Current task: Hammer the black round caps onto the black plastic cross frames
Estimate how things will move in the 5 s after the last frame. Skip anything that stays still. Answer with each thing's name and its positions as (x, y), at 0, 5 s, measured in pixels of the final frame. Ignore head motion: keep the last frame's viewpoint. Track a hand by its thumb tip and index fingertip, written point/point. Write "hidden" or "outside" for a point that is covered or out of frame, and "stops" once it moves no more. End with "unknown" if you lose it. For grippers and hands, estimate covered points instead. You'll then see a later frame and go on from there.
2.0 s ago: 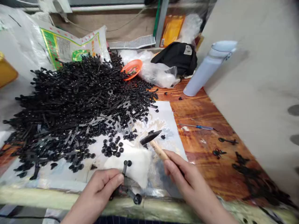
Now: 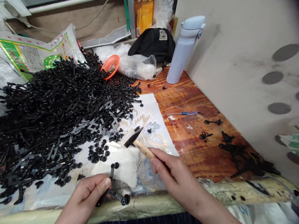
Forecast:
small hammer with wooden handle: (143, 149) (168, 133)
black plastic cross frame: (109, 190) (98, 188)
left hand: (111, 177)/(105, 199) (96, 180)/(102, 172)
right hand: (151, 158)/(148, 165) (114, 189)/(119, 183)

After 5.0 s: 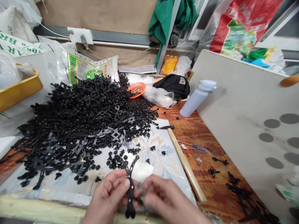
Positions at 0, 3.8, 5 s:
black plastic cross frame: (130, 187) (115, 200) (115, 205)
left hand: (134, 179)/(130, 175) (122, 193)/(119, 194) (122, 196)/(120, 198)
right hand: (141, 194)/(142, 191) (133, 168)/(131, 169) (126, 171)/(123, 174)

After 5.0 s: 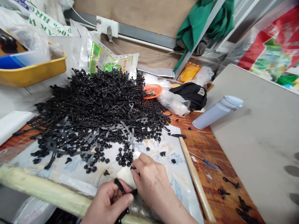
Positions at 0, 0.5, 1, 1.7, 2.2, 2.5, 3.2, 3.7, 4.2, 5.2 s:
black plastic cross frame: (124, 202) (124, 199) (125, 199) (126, 198) (125, 196) (125, 196) (125, 196) (124, 199) (124, 202) (127, 202)
right hand: (137, 169)/(134, 172) (144, 163)/(140, 164) (153, 166)/(150, 168) (156, 171)/(151, 174) (153, 181)/(148, 182) (157, 186)/(152, 189) (148, 174)/(143, 174) (151, 169)/(146, 173) (140, 175)/(139, 181) (184, 154)/(186, 150)

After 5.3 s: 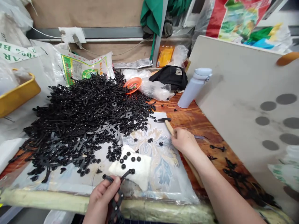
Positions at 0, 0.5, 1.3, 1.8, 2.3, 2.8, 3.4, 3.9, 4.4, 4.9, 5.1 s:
small hammer with wooden handle: (180, 146) (179, 164) (183, 169) (183, 167) (183, 166) (184, 169) (151, 182) (161, 170) (169, 170) (166, 175) (166, 175)
black plastic cross frame: (116, 191) (119, 192) (122, 192) (123, 191) (122, 190) (121, 194) (119, 194) (120, 195) (120, 192) stops
left hand: (120, 176)/(119, 181) (125, 176)/(120, 180) (128, 176)/(122, 183) (131, 174)/(124, 180) (130, 174)/(124, 180) (129, 176)/(123, 183) (127, 176)/(122, 190) (127, 175)/(121, 189) (125, 174)/(119, 192) (125, 174)/(119, 193) (127, 175)/(121, 190)
right hand: (170, 136)/(171, 134) (169, 159)/(170, 163) (173, 159)/(170, 160) (174, 159)/(169, 159) (174, 159)/(168, 159) (178, 159)/(170, 160) (161, 188)/(146, 168) (164, 175)/(154, 160) (170, 174)/(160, 162) (166, 178)/(156, 164) (167, 178)/(157, 165)

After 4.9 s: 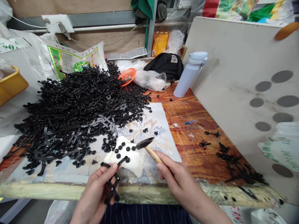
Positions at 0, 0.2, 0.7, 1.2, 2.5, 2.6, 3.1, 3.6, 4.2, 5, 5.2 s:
small hammer with wooden handle: (158, 161) (158, 160) (147, 165) (149, 162) (163, 156) (163, 156) (164, 155) stops
black plastic cross frame: (113, 179) (114, 179) (114, 182) (113, 181) (108, 177) (108, 175) (110, 171) stops
black round cap: (128, 160) (128, 160) (128, 160) (128, 161) (120, 192) (119, 189) (119, 188) (119, 188) (118, 189) stops
right hand: (159, 163)/(150, 151) (160, 163)/(151, 153) (157, 175)/(141, 154) (156, 171)/(139, 151) (166, 161)/(157, 148) (166, 161)/(157, 148) (168, 160)/(158, 148) stops

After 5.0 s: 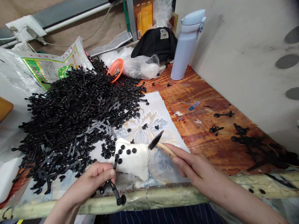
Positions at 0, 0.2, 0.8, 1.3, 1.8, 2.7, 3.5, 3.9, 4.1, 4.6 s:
small hammer with wooden handle: (169, 152) (169, 152) (153, 163) (129, 166) (127, 162) (131, 161) (141, 163) (147, 162) (148, 164) (136, 149)
black plastic cross frame: (110, 182) (110, 183) (111, 184) (107, 184) (108, 185) (106, 185) (116, 195) (120, 178) (121, 174) (120, 186)
black round cap: (123, 200) (123, 201) (122, 202) hidden hidden (114, 207) hidden hidden hidden hidden
left hand: (117, 169)/(112, 186) (117, 169)/(112, 187) (119, 171)/(113, 187) (118, 174)/(113, 187) (117, 174)/(112, 188) (117, 174)/(110, 188) (73, 176)/(86, 154) (121, 179)/(127, 170) (116, 170)/(124, 168) (118, 173)/(119, 190)
right hand: (175, 158)/(161, 145) (175, 158)/(162, 145) (167, 176)/(146, 155) (145, 172)/(121, 155) (141, 169)/(121, 153) (144, 165)/(127, 151) (125, 188)/(136, 180) (132, 176)/(140, 175) (134, 181)/(142, 178) (137, 156)/(132, 154)

